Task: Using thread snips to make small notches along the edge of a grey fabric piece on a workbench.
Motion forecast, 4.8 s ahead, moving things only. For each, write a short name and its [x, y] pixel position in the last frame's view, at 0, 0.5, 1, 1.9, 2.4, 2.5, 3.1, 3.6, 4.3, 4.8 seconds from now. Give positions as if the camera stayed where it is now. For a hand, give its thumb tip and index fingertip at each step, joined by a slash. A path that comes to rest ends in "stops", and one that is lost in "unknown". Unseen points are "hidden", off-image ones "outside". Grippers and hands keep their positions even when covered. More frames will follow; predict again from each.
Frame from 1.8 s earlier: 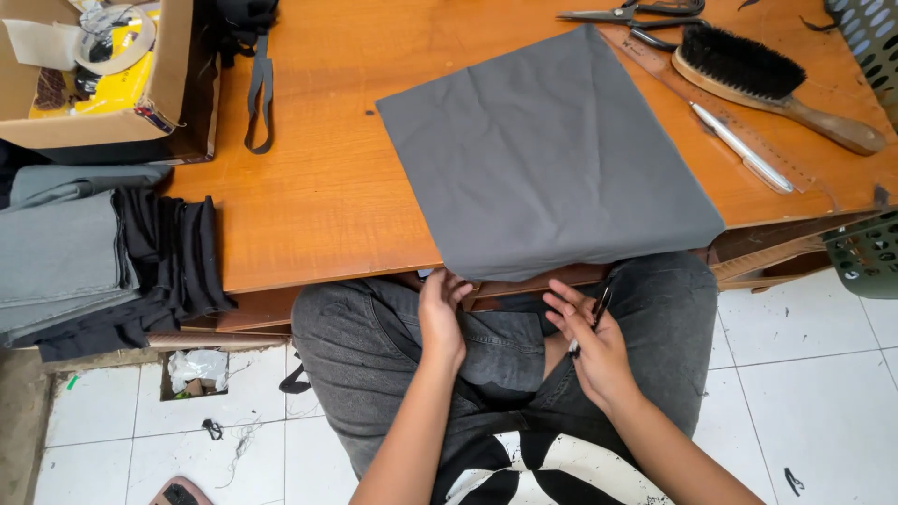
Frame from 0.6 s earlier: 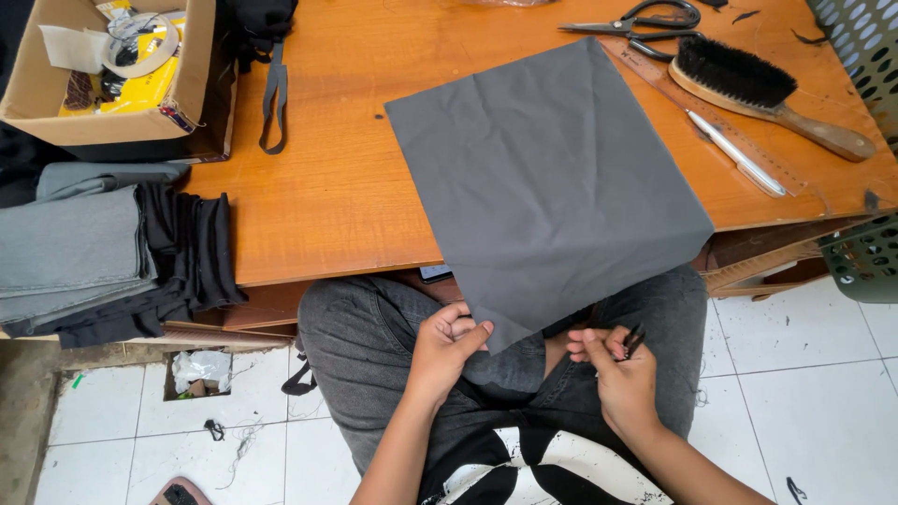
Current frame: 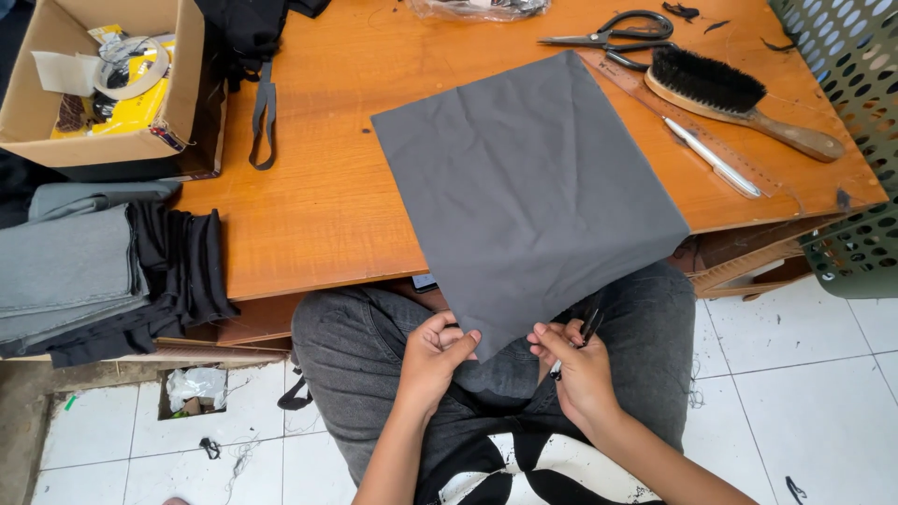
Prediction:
black and silver thread snips: [578, 339] [596, 333] [604, 342] stops
left hand: [478, 332]/[474, 329] [469, 333]/[465, 327] [460, 332]/[459, 331] [459, 325]/[453, 327] [448, 318]/[444, 309] [446, 317]/[443, 308] [440, 310]/[442, 306] stops
right hand: [541, 329]/[573, 347] [569, 309]/[595, 335] [572, 321]/[602, 346] stops

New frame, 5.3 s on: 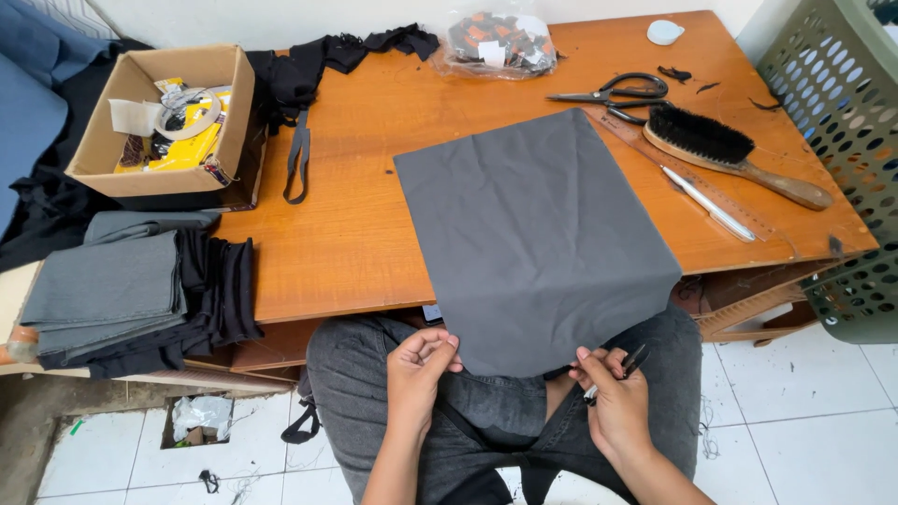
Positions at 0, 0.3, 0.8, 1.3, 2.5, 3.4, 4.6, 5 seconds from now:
grey fabric piece: [535, 241] [535, 247] [536, 246] [537, 246] [533, 222] [532, 226] [447, 355] [379, 288]
black and silver thread snips: [619, 373] [622, 377] [619, 378] [618, 377] [590, 379] hidden hidden [601, 415]
left hand: [454, 342]/[454, 340] [457, 344]/[453, 343] [453, 342]/[454, 339] [452, 343]/[452, 340] [480, 357]/[482, 354] [493, 371]/[491, 364] [347, 333]/[350, 316] [460, 166]/[437, 110]
right hand: [586, 355]/[615, 382] [588, 355]/[617, 383] [586, 355]/[615, 382] [585, 355]/[614, 382] [560, 371]/[570, 390] [548, 382]/[572, 410] outside [569, 391]/[607, 415]

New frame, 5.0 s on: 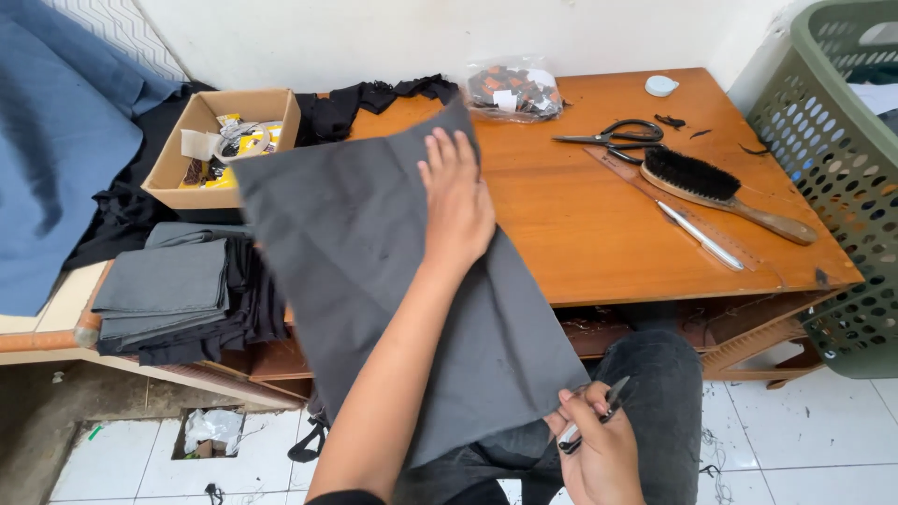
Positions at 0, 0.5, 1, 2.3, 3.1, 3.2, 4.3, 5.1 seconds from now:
grey fabric piece: [400, 288] [464, 304] [465, 296] [491, 284] [476, 291] [474, 288] [456, 276] [445, 288]
black and silver thread snips: [596, 414] [602, 403] [599, 404] [648, 390] [638, 276] [630, 254] [615, 250] [615, 250]
wooden brush with black bristles: [714, 192] [714, 192] [714, 192] [714, 192] [714, 192] [714, 192] hidden [400, 194]
left hand: [474, 185]/[457, 139] [481, 187]/[460, 159] [422, 240]/[382, 215] [400, 238]/[372, 204] [403, 357]/[422, 358] [396, 355]/[415, 346] [405, 366]/[417, 357] [391, 380]/[402, 372]
right hand: [567, 392]/[602, 414] [575, 384]/[603, 403] [570, 386]/[600, 405] [622, 367]/[648, 391] [627, 282]/[646, 282] [617, 262]/[634, 260] unknown

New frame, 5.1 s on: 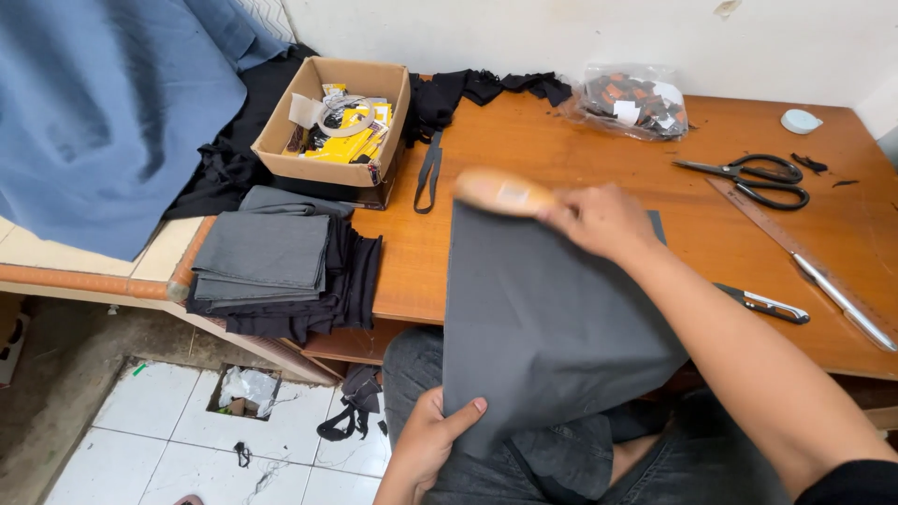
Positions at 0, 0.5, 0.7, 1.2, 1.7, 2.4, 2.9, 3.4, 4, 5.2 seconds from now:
grey fabric piece: [554, 309] [551, 310] [556, 312] [559, 323] [557, 313] [602, 346] [593, 318] [595, 320] stops
wooden brush with black bristles: [522, 198] [564, 155] [510, 279] [521, 304] [603, 179] [626, 187] stops
left hand: [484, 398]/[492, 390] [478, 404]/[486, 396] [483, 405]/[489, 392] [491, 420]/[491, 400] [489, 408]/[498, 394] [543, 425]/[531, 398] [488, 340]/[483, 339] [476, 353]/[477, 344] [467, 354]/[473, 353] [480, 351]/[482, 349]
right hand: [548, 224]/[549, 222] [562, 178]/[571, 165] [549, 272]/[533, 260] [553, 288]/[537, 277] [621, 197]/[633, 192] [538, 311]/[510, 276] [532, 311]/[508, 277] [533, 314]/[510, 278] [533, 316]/[510, 279] [462, 285]/[459, 246]

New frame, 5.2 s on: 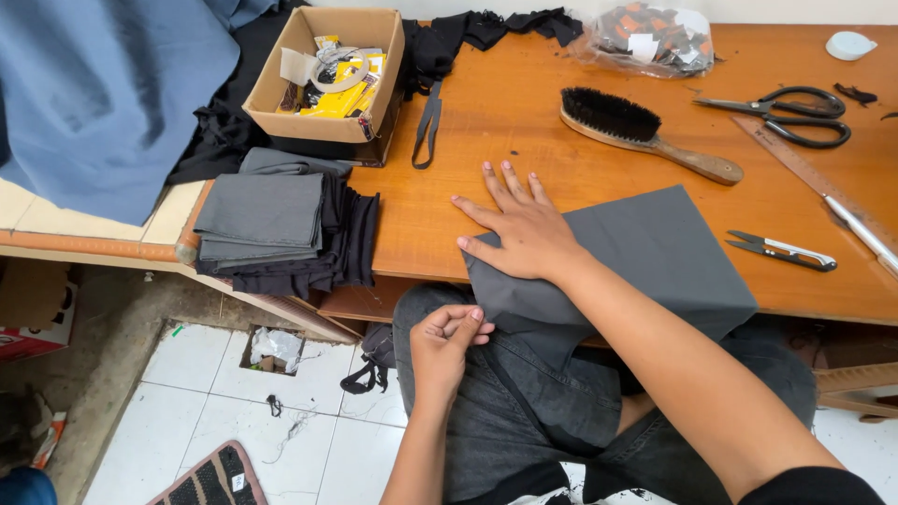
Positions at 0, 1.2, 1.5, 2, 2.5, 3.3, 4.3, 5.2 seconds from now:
grey fabric piece: [603, 274] [604, 268] [592, 275] [557, 265] [554, 248] [556, 240] [535, 230] [531, 240]
black and silver thread snips: [782, 251] [782, 251] [782, 251] [782, 251] [782, 251] [782, 251] [782, 251] [697, 359]
left hand: [479, 311]/[482, 309] [485, 311]/[489, 290] [534, 350]/[531, 333] [479, 354]/[485, 345] [334, 318]/[308, 299] [629, 402]/[601, 400] [569, 239]/[551, 191] [651, 287]/[626, 219]
right hand: [458, 244]/[457, 204] [462, 237]/[453, 195] [463, 203]/[452, 169] [556, 167]/[538, 145] [576, 212]/[550, 185] [580, 211]/[552, 183] [856, 268]/[833, 246] [717, 362]/[688, 359]

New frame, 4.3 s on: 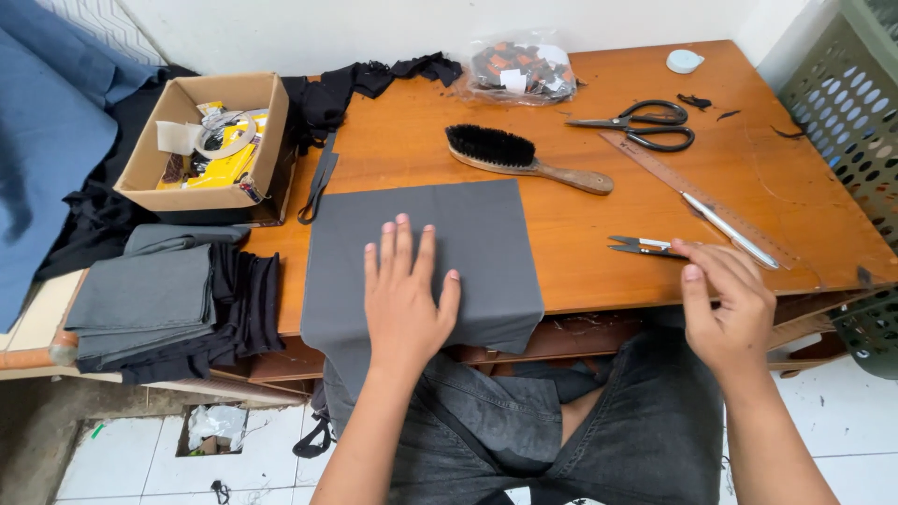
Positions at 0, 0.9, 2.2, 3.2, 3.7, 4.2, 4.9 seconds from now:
grey fabric piece: [421, 269] [423, 278] [423, 274] [427, 261] [427, 270] [422, 281] [432, 288]
black and silver thread snips: [651, 247] [603, 361] [602, 388] [567, 393] [577, 388] [589, 382] [568, 387]
left hand: [454, 273]/[430, 230] [538, 305]/[508, 244] [524, 391]/[531, 433] [548, 380]/[538, 392] [552, 390]/[552, 407] [532, 367]/[529, 356] [550, 376]/[530, 352]
right hand: [690, 262]/[672, 245] [614, 363]/[593, 363] [550, 389]/[584, 408] [575, 374]/[555, 399] [573, 380]/[558, 396] [568, 385]/[562, 397] [573, 360]/[560, 400]

